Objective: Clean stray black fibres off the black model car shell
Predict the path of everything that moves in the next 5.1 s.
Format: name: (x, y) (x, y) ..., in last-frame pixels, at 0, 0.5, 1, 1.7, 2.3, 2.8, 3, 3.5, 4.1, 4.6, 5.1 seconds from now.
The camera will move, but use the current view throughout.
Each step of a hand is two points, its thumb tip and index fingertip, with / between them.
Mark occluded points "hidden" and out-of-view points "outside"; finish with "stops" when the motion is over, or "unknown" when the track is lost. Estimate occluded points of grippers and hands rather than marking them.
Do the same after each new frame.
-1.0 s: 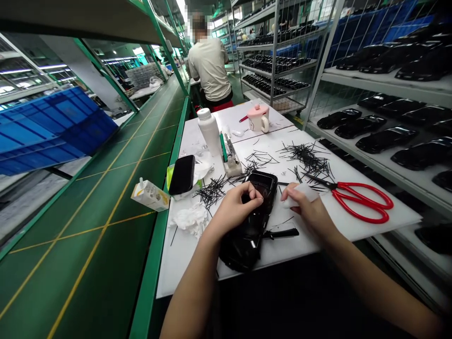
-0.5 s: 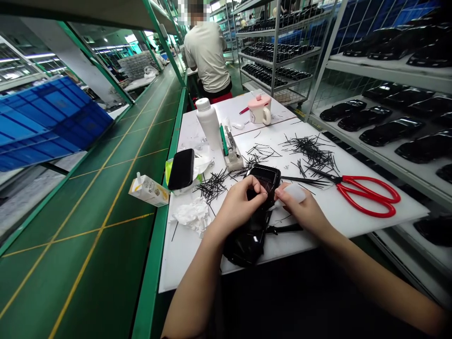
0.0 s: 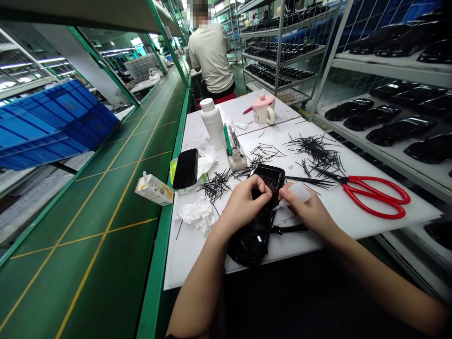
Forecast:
small translucent glue bottle: (298, 193) (320, 191) (365, 151) (362, 159) stops
black tweezers: (307, 180) (307, 180) (307, 180) (340, 159) (324, 186) (324, 186) (323, 186) (323, 186) (315, 202) (307, 199) (306, 199)
left hand: (270, 194)/(262, 193) (270, 194)/(262, 194) (267, 191)/(260, 193) (270, 193)/(260, 194) (274, 194)/(261, 196) (276, 196)/(262, 198) (275, 195)/(262, 198) (276, 195)/(262, 198) (262, 183)/(255, 186) (264, 185)/(260, 187) (266, 187)/(263, 188)
right hand: (280, 190)/(283, 201) (299, 184)/(297, 198) (355, 157)/(354, 152) (329, 176)/(325, 168) (295, 192)/(298, 188) (295, 192)/(297, 189) (294, 192)/(296, 189) (293, 193)/(297, 189) (294, 211)/(296, 212) (288, 210)/(289, 210) (285, 209)/(285, 209)

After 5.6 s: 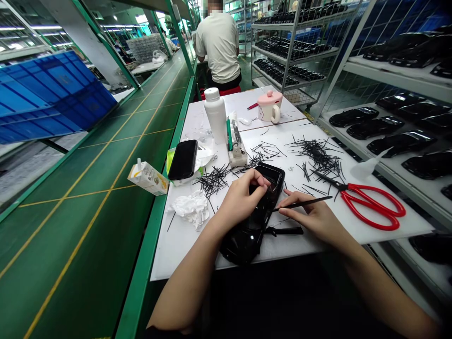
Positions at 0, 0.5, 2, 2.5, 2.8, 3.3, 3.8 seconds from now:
black tweezers: (304, 202) (304, 200) (295, 192) (306, 178) (309, 196) stops
left hand: (265, 187)/(262, 187) (265, 187)/(262, 187) (265, 188)/(263, 189) (264, 189)/(262, 189) (261, 189)/(260, 189) (265, 200)/(268, 186) (267, 193)/(269, 183)
right hand: (280, 210)/(280, 211) (281, 209)/(280, 206) (276, 204)/(277, 206) (310, 194)/(321, 197) (274, 160)/(276, 160) (227, 134)/(229, 132) (309, 128)/(315, 141)

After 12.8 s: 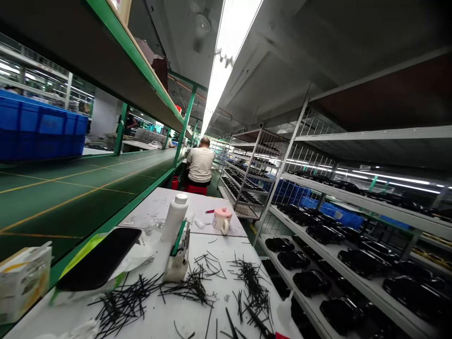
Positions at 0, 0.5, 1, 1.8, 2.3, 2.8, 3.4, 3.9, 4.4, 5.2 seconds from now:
black tweezers: (232, 325) (232, 325) (232, 325) hidden hidden hidden hidden (253, 324) outside outside

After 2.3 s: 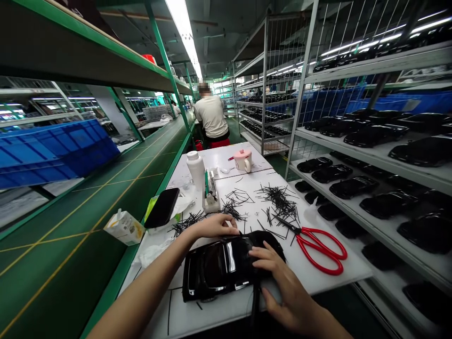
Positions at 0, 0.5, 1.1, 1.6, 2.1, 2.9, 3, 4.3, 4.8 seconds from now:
black tweezers: hidden hidden hidden (273, 224) (268, 240) (255, 284) (253, 285) (246, 247) (271, 248)
left hand: (243, 233)/(237, 233) (209, 238)/(212, 228) (224, 281)/(213, 255) (199, 287)/(184, 261) (209, 281)/(195, 251) (217, 279)/(205, 246) (217, 279)/(205, 246) (209, 294)/(217, 279) unknown
right hand: (268, 289)/(253, 269) (264, 225)/(268, 227) (263, 224)/(268, 222) (266, 216)/(271, 220) unknown

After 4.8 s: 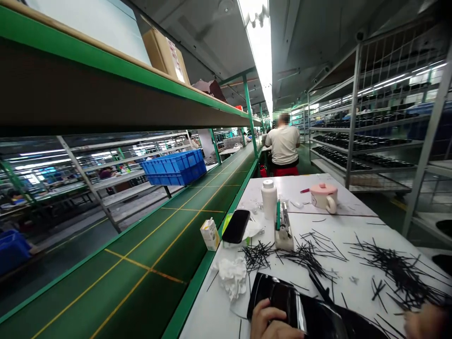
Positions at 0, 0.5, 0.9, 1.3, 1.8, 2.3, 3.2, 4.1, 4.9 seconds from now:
black tweezers: (398, 338) outside outside stops

